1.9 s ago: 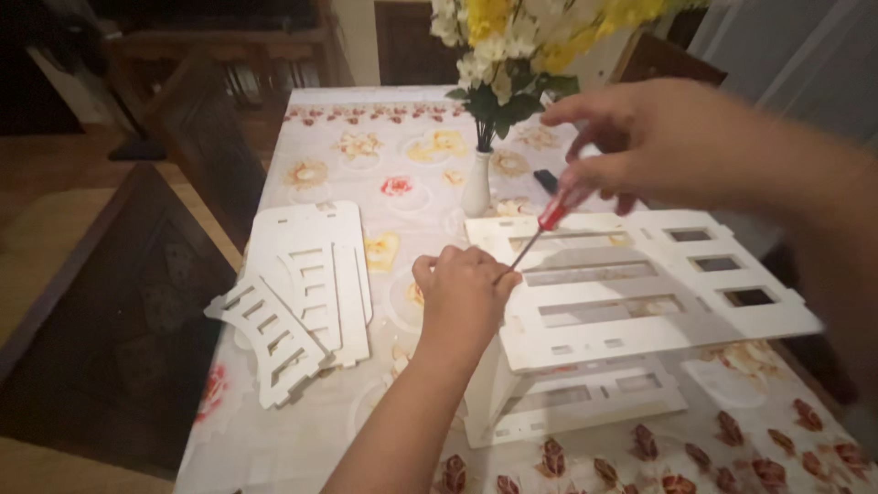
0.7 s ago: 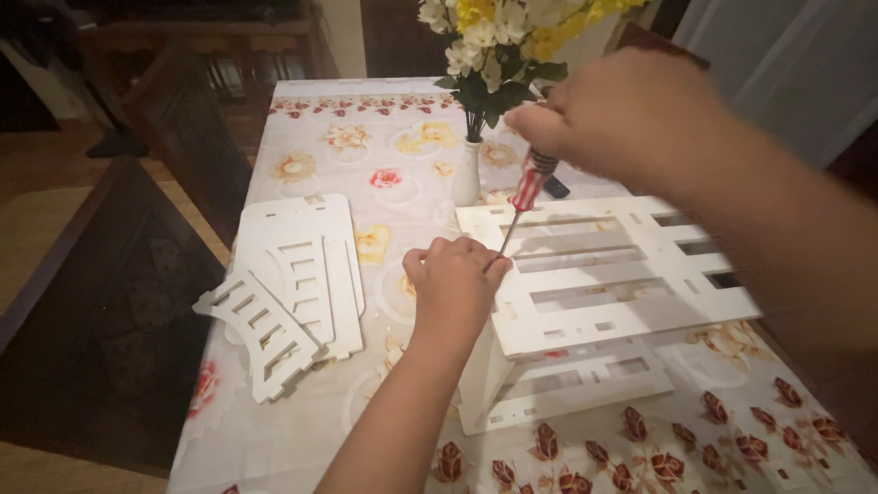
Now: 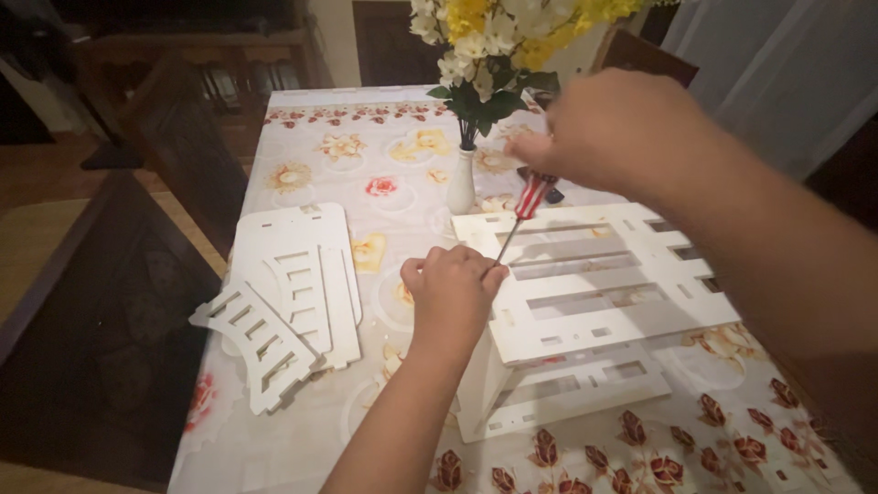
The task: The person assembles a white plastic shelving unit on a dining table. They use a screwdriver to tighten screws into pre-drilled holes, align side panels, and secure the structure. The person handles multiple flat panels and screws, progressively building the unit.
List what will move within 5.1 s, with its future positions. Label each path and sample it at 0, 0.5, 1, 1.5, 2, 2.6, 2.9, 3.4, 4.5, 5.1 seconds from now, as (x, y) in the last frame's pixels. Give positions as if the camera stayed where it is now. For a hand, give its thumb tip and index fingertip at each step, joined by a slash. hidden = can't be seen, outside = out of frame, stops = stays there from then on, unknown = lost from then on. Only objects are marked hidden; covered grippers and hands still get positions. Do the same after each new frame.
right hand: (519, 155)/(575, 160) (572, 177)/(546, 148) (519, 171)/(537, 120) (527, 151)/(580, 156) (554, 187)/(531, 143) (531, 150)/(575, 148) (575, 170)/(548, 143) (524, 143)/(588, 163) (534, 176)/(539, 133) (508, 148)/(582, 171)

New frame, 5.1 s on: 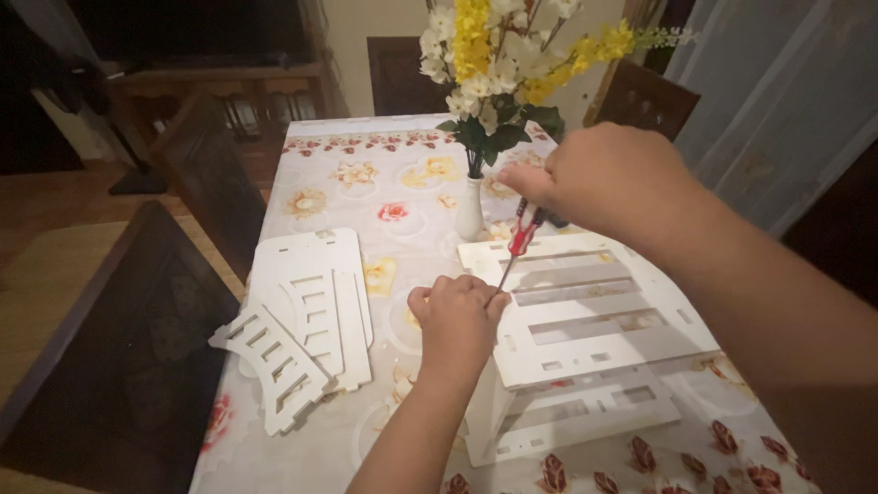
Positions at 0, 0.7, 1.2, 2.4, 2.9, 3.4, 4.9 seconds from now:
right hand: (512, 186)/(583, 206) (513, 195)/(566, 193) (537, 224)/(519, 188) (487, 190)/(562, 213) (543, 206)/(534, 185) (516, 214)/(513, 179) (512, 197)/(510, 157)

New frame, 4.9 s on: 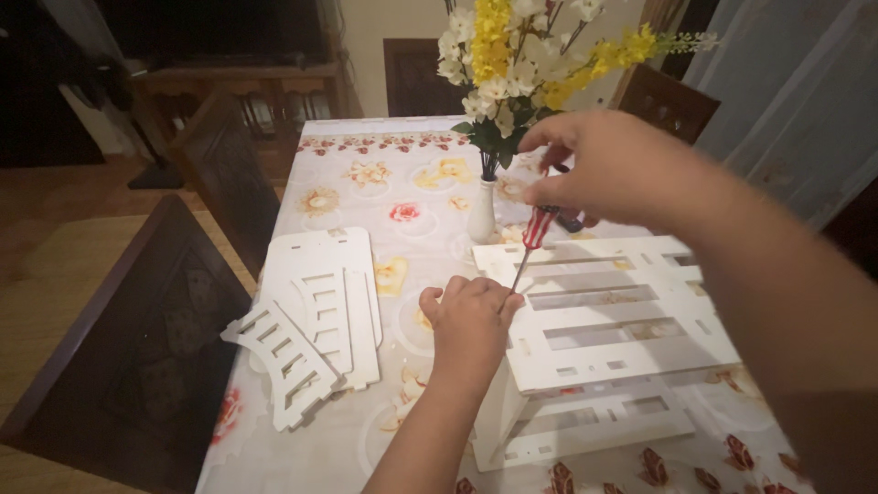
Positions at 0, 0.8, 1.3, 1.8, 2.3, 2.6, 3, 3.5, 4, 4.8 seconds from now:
right hand: (530, 200)/(528, 159) (559, 211)/(531, 171) (533, 163)/(593, 184) (555, 208)/(558, 181) (534, 204)/(552, 165) (551, 202)/(564, 178) (538, 199)/(605, 212) (517, 187)/(587, 197) (562, 202)/(544, 174) (556, 214)/(543, 191)

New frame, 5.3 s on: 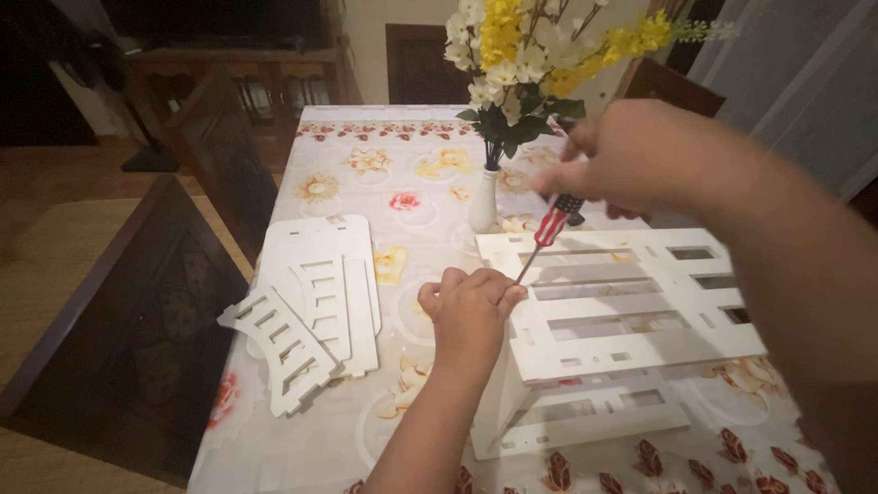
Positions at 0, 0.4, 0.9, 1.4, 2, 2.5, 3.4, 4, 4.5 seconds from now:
flag-patterned screwdriver: (547, 231) (552, 228) (546, 231) (547, 229) (540, 224) (544, 224) (541, 237) (353, 481) outside
left hand: (525, 292)/(514, 294) (524, 291)/(516, 294) (525, 292)/(514, 295) (522, 292)/(515, 295) (523, 288)/(515, 292) (523, 288)/(516, 293) (519, 293)/(515, 294) outside outside
right hand: (547, 188)/(583, 183) (568, 206)/(584, 179) (562, 218)/(540, 174) (527, 161)/(597, 186) (543, 191)/(596, 196) (577, 196)/(548, 160) (517, 212)/(538, 217) (397, 471)/(414, 447) outside/(428, 472)

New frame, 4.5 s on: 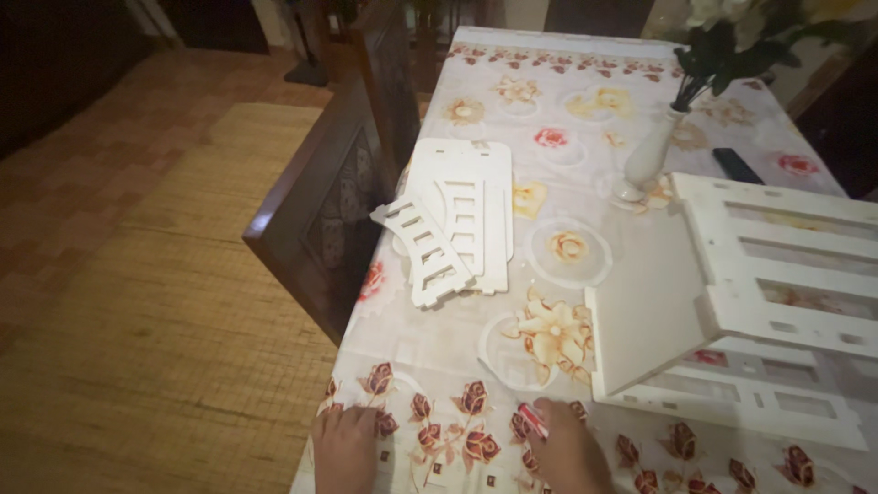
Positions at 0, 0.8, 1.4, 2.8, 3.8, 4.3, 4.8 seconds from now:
flag-patterned screwdriver: (531, 419) (648, 271) outside (407, 350) (449, 362) stops
white slotted shelf assembly: (755, 305) (755, 305) (755, 305) (755, 305) (796, 324) (786, 326) (768, 246)
left hand: (371, 425)/(373, 412) (571, 239)/(560, 229) (875, 263)/(854, 241) (322, 335)/(319, 327) (877, 391)/(843, 333) (832, 394)/(796, 328) (644, 317)/(626, 276)
right hand: (532, 430)/(541, 402) (589, 294)/(607, 288) (873, 283)/(867, 302) (436, 377)/(424, 352) (807, 459)/(817, 466) (843, 424)/(871, 442) outside

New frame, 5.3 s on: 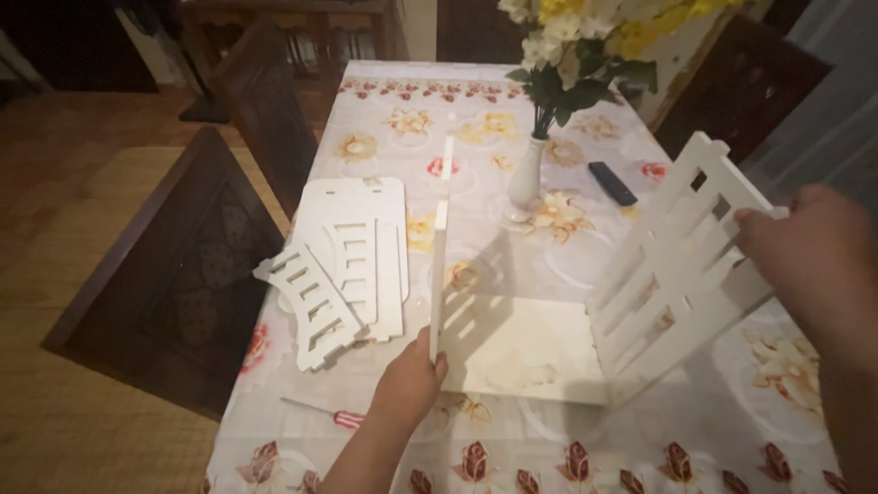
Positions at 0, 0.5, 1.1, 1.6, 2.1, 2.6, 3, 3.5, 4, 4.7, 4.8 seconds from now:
white curved slotted panel: (311, 302) (311, 302) (306, 297) (297, 289) (306, 352) (465, 440) (516, 415) (559, 410) (551, 374) stops
left hand: (444, 355)/(433, 333) (438, 392)/(428, 350) (315, 365)/(309, 365) (316, 318)/(317, 341) (263, 344)/(184, 286) (376, 445)/(381, 433) (448, 427)/(448, 412) (434, 396)/(416, 394) (444, 350)/(429, 318) (445, 342)/(434, 321) (445, 342)/(434, 321)
right hand: (746, 224)/(781, 232) (692, 236)/(719, 246) (350, 361)/(343, 315) (350, 331)/(335, 306) (371, 383)/(370, 371) (541, 435)/(552, 411) (530, 452)/(523, 396) (550, 423)/(546, 398) (532, 381)/(530, 362) stops

